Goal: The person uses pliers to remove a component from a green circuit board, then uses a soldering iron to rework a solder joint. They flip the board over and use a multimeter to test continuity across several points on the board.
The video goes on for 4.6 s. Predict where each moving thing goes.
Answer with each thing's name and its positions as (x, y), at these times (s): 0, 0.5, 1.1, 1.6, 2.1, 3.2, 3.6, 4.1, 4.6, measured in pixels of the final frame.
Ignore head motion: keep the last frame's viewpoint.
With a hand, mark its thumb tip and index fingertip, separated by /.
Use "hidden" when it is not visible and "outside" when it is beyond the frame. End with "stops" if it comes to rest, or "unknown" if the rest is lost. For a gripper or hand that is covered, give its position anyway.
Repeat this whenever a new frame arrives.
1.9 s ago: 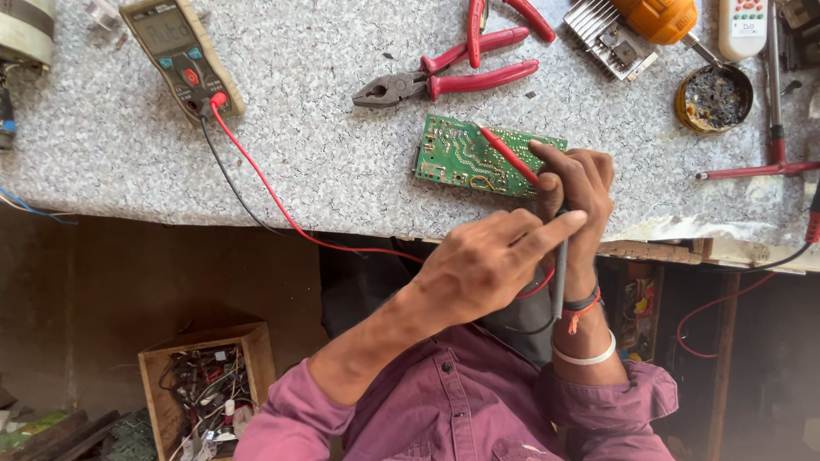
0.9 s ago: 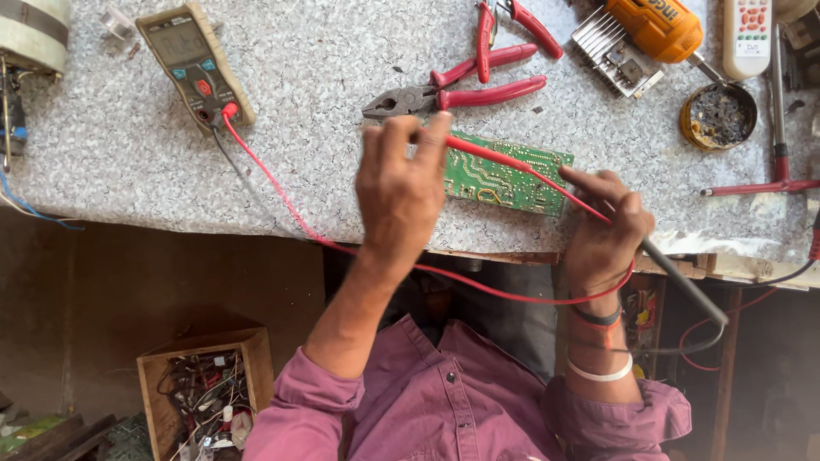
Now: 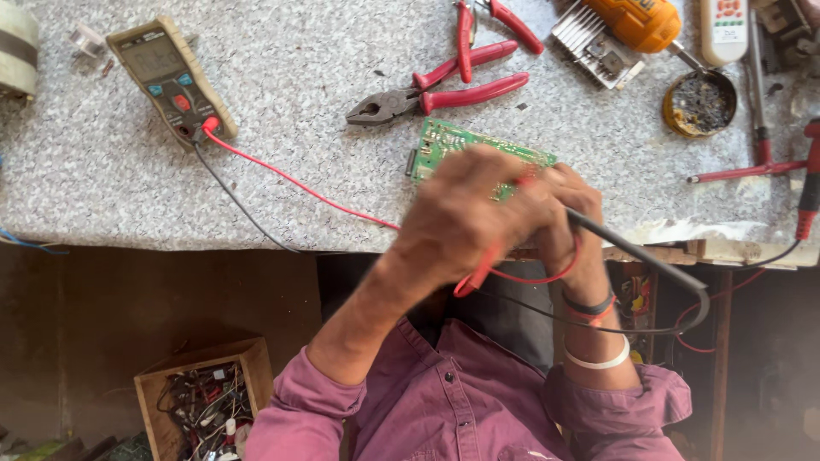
green circuit board: (482, 163) (488, 164) (484, 163) (480, 166) (474, 163) (469, 164) (470, 165) (457, 173) (460, 171)
red multimeter probe: (493, 250) (524, 213) (411, 222) (391, 176) stops
black multimeter probe: (615, 238) (585, 214) (536, 199) (513, 209) (525, 199) (512, 194) (512, 193) (521, 192) (515, 197)
left hand: (529, 210)/(540, 194) (538, 214)/(564, 176) (441, 198)/(429, 162) (430, 177)/(432, 166) (433, 184)/(434, 176) (433, 182)/(428, 176) (433, 182)/(429, 173) (425, 190)/(418, 183) (429, 188)/(420, 182)
right hand: (536, 203)/(535, 206) (545, 250)/(563, 158) (521, 208)/(517, 179) (491, 277)/(500, 190) (506, 208)/(509, 180) (501, 199)/(497, 173) (500, 198)/(496, 175) (501, 192)/(493, 178) (495, 198)/(495, 180)

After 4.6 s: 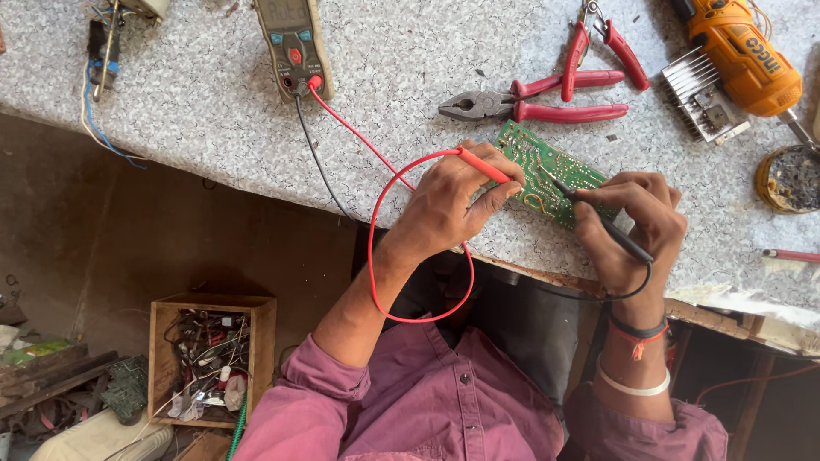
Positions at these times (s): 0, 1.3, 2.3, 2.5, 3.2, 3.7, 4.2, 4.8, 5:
green circuit board: (557, 181) (558, 175) (556, 174) (556, 174) (555, 171) (553, 170) (546, 168) (569, 172) (569, 174)
red multimeter probe: (486, 168) (489, 161) (466, 144) (463, 143) (466, 141) (466, 144) (437, 140) (467, 171) (480, 181)
black multimeter probe: (601, 220) (608, 215) (599, 219) (599, 219) (599, 214) (597, 214) (578, 175) (632, 184) (630, 183)
left hand: (522, 189)/(514, 182) (527, 180)/(522, 171) (508, 148)/(513, 140) (509, 147)/(513, 141) (507, 146)/(511, 143) (504, 146)/(509, 142) (482, 137)/(498, 131) (516, 174)/(525, 154) (524, 183)/(536, 157)
right hand: (579, 216)/(584, 199) (569, 199)/(571, 180) (560, 202)/(565, 182) (559, 202)/(565, 182) (557, 198)/(562, 179) (556, 201)/(564, 181) (534, 210)/(566, 163) (610, 170)/(612, 166) (611, 167)/(613, 163)

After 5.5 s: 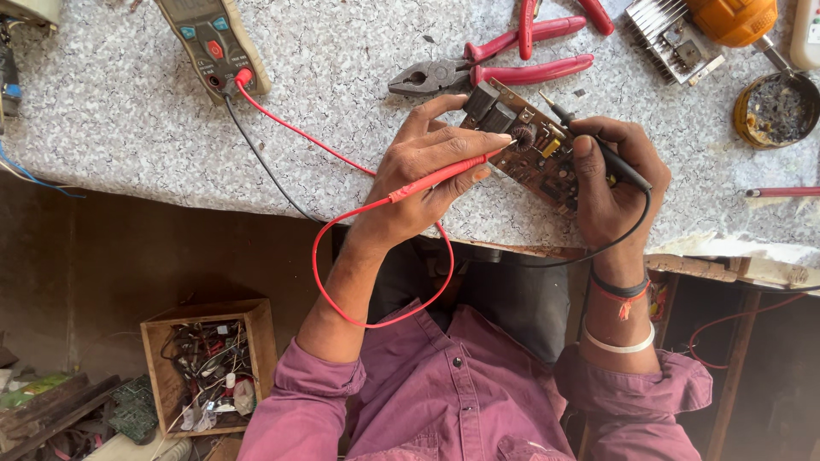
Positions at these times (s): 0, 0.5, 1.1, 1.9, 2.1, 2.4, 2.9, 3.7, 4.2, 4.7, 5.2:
green circuit board: (534, 145) (540, 149) (546, 150) (542, 152) (540, 143) (517, 139) (523, 154) stops
red multimeter probe: (441, 175) (442, 174) (449, 180) (452, 176) (442, 169) (398, 147) (418, 139) (427, 141) (425, 141) (425, 142) (434, 141)
black multimeter probe: (601, 147) (618, 135) (619, 132) (612, 133) (611, 141) (579, 186) (589, 177) stops
left hand: (494, 176)/(507, 142) (492, 176)/(504, 141) (496, 179)/(511, 144) (496, 176)/(506, 146) (492, 171)/(497, 142) (451, 140)/(459, 116) (471, 142)/(473, 133) (478, 155)/(476, 151) (475, 155)/(477, 150) (481, 161)/(484, 153) (488, 166)/(487, 157)
right hand: (580, 136)/(580, 135) (600, 131)/(589, 119) (613, 147)/(597, 113) (598, 144)/(589, 118) (566, 165)/(595, 126) (548, 172)/(558, 160) (585, 171)/(567, 151) (568, 186)/(551, 157) (572, 180)/(549, 147) stops

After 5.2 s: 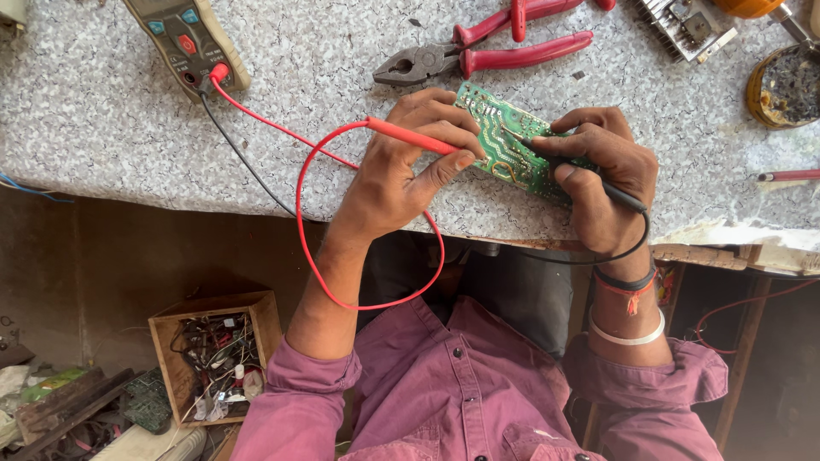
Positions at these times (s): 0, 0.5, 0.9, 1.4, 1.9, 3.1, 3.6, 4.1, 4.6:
green circuit board: (519, 146) (518, 147) (510, 151) (509, 147) (507, 145) (515, 151) (516, 151) (504, 147) (500, 142)
red multimeter probe: (418, 138) (414, 149) (411, 152) (410, 152) (410, 149) (413, 151) (409, 154) (368, 130) (364, 119)
black multimeter probe: (584, 175) (582, 176) (574, 180) (578, 186) (573, 187) (592, 182) (578, 208) (550, 171) (557, 181)
left hand: (477, 163)/(475, 153) (471, 171)/(472, 155) (465, 172)/(462, 156) (463, 172)/(460, 157) (465, 172)/(462, 156) (468, 175)/(467, 163) (467, 179)/(467, 163) (422, 129)/(438, 117) (418, 117)/(432, 115)
right hand: (570, 181)/(543, 139) (564, 179)/(538, 140) (553, 182)/(532, 151) (533, 168)/(539, 157) (534, 175)/(536, 156) (534, 160)/(541, 150) (537, 180)/(538, 162) (508, 181)/(531, 128) (524, 172)/(542, 143)

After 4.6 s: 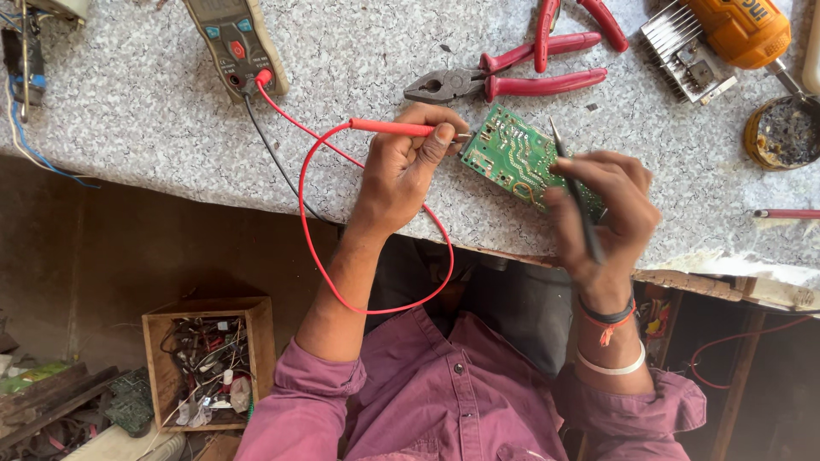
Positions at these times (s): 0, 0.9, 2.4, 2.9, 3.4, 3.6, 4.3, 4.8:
red multimeter probe: (400, 128) (398, 113) (408, 115) stops
black multimeter probe: (574, 196) (542, 198) (547, 196) (544, 198) (562, 186) (559, 186) stops
right hand: (544, 186)/(563, 161) (516, 180)/(520, 157) (514, 173)/(520, 161) (508, 174)/(518, 163) (527, 165)/(528, 154) (525, 166)/(527, 154) stops

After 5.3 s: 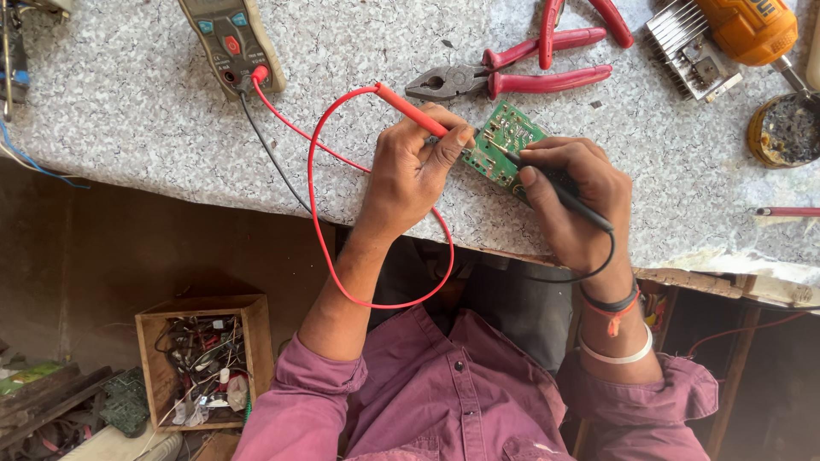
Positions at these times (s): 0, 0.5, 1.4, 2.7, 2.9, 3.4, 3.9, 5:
black multimeter probe: (562, 195) (555, 190) (549, 194) (558, 197) (553, 201) (556, 208) (532, 214) (521, 223)
right hand: (524, 171)/(530, 157) (519, 170)/(525, 155) (511, 172)/(518, 155) (514, 174)/(519, 159) (510, 174)/(515, 158) (517, 187)/(505, 153) (505, 195)/(492, 168) (498, 195)/(486, 168)

